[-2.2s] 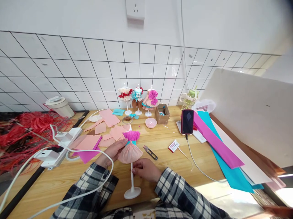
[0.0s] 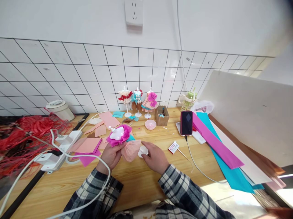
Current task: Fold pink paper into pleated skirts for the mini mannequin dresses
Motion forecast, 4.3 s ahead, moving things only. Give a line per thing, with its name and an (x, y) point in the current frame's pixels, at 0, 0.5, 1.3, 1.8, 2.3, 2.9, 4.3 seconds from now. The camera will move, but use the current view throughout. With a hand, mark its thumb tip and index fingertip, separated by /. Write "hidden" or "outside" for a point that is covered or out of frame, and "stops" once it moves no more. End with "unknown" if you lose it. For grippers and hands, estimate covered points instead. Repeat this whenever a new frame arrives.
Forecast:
mini mannequin with magenta ruffle top and pink skirt: (128, 142) (127, 146) (125, 146) (127, 152) (136, 157) (137, 155) (150, 117)
left hand: (118, 140)/(116, 131) (117, 142)/(119, 138) (117, 140)/(117, 138) (122, 148)/(120, 138) (130, 157)/(125, 136) (129, 156)/(129, 139) (115, 151)/(117, 146)

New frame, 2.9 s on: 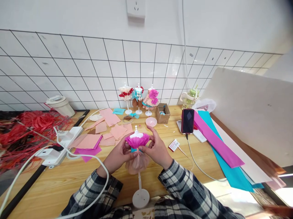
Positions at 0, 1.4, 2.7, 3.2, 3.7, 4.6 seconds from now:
mini mannequin with magenta ruffle top and pink skirt: (138, 152) (151, 115) (147, 116) stops
pink paper sheet: hidden (126, 137) (121, 135) (126, 142) (120, 139) (109, 133)
pink paper sheet: (118, 131) (118, 131) (114, 135) hidden hidden (90, 142)
left hand: (129, 152)/(129, 136) (115, 147)/(117, 142) (106, 139)/(106, 136) (118, 145)/(116, 143) unknown
right hand: (132, 145)/(139, 125) (140, 126)/(137, 126) (133, 142)/(131, 141) (137, 140)/(135, 140) stops

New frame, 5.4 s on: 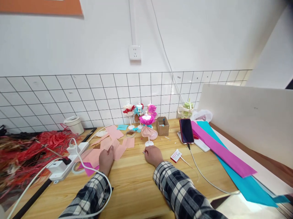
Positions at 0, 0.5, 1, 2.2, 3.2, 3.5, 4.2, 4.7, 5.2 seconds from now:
pink paper sheet: (113, 146) (113, 146) (114, 148) (131, 157) (133, 154) stops
left hand: (103, 145)/(104, 150) (102, 144)/(102, 141) (103, 146)/(103, 144) (118, 147)/(119, 140) (127, 163)/(126, 164) (125, 162)/(125, 163) (126, 162)/(127, 162) (125, 161)/(125, 163) (125, 157)/(126, 156)
right hand: (138, 151)/(137, 152) (138, 151)/(137, 152) (132, 157)/(132, 158) (130, 162)/(128, 162) (130, 162)/(131, 163) (131, 162)/(131, 163) (130, 162)/(130, 163) (131, 163)/(131, 163) (151, 167)/(148, 164)

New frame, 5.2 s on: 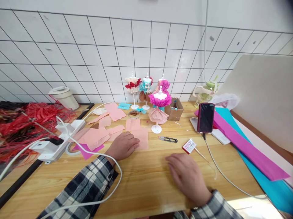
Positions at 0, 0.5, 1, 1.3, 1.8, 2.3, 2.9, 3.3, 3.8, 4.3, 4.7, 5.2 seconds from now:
small red and white card box: (189, 146) (189, 146) (194, 150) (194, 151) (191, 150) (189, 149) (191, 151) (193, 144) stops
white double-sided tape strip: (202, 156) (202, 156) (193, 172) (189, 170) (188, 172) (182, 158) (174, 144) (162, 139) (143, 133) stops
left hand: (129, 143)/(131, 142) (161, 164)/(158, 164) (181, 167)/(178, 167) (178, 168)/(173, 167) (179, 169)/(175, 165) (176, 164)/(176, 166) (168, 146)/(168, 143) (153, 145)/(153, 132) (133, 140)/(133, 128) (133, 140)/(135, 129) (133, 143)/(136, 129) (130, 140)/(135, 129)
right hand: (164, 161)/(160, 156) (203, 161)/(204, 164) (185, 168)/(185, 169) (176, 171)/(178, 171) (179, 165)/(177, 164) (177, 162)/(176, 163) (184, 154)/(184, 142) (187, 149)/(192, 130) (137, 139)/(134, 135) (140, 139)/(136, 136) (140, 139)/(136, 138) (140, 138)/(139, 136)

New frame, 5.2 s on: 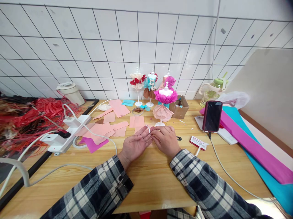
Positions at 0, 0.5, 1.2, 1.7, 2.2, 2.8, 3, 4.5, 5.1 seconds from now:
white double-sided tape strip: (149, 130) (151, 132) (155, 130) (153, 133) (148, 134) (147, 135) (148, 136) (154, 129) (193, 129)
left hand: (134, 136)/(139, 126) (136, 141)/(142, 126) (142, 135)/(141, 131) (143, 136)/(145, 133) (140, 135)/(141, 134) (139, 135)/(140, 137) (140, 135)/(140, 140) (132, 130)/(131, 131) (128, 129)/(127, 130)
right hand: (144, 135)/(143, 133) (143, 134)/(143, 130) (152, 126)/(151, 126) (146, 131)/(144, 131) (142, 135)/(138, 133) (142, 137)/(137, 135) (143, 135)/(140, 133) (152, 127)/(150, 129) (185, 127)/(182, 127)

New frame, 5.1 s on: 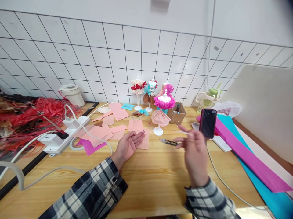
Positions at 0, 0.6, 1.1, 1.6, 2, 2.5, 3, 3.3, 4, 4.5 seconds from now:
white double-sided tape strip: (188, 134) (180, 108) hidden hidden hidden hidden hidden hidden hidden hidden
small white paper scrap: (179, 127) (179, 127) (177, 128) (182, 113) (182, 107) hidden hidden hidden hidden hidden
left hand: (127, 133)/(126, 133) (127, 133)/(126, 134) (128, 133)/(128, 134) (128, 134)/(128, 134) (128, 134)/(128, 135) (130, 135)/(130, 135) (134, 138)/(134, 138) (132, 137)/(134, 132) (138, 143)/(138, 148) (138, 141)/(136, 151)
right hand: (180, 131)/(178, 132) (175, 109)/(173, 107) (171, 129)/(170, 126) (175, 114)/(172, 115) (175, 106)/(176, 105) (142, 137)/(139, 130) (143, 137)/(141, 137) (145, 136)/(144, 136) (146, 136)/(143, 139) (141, 142)/(137, 142)

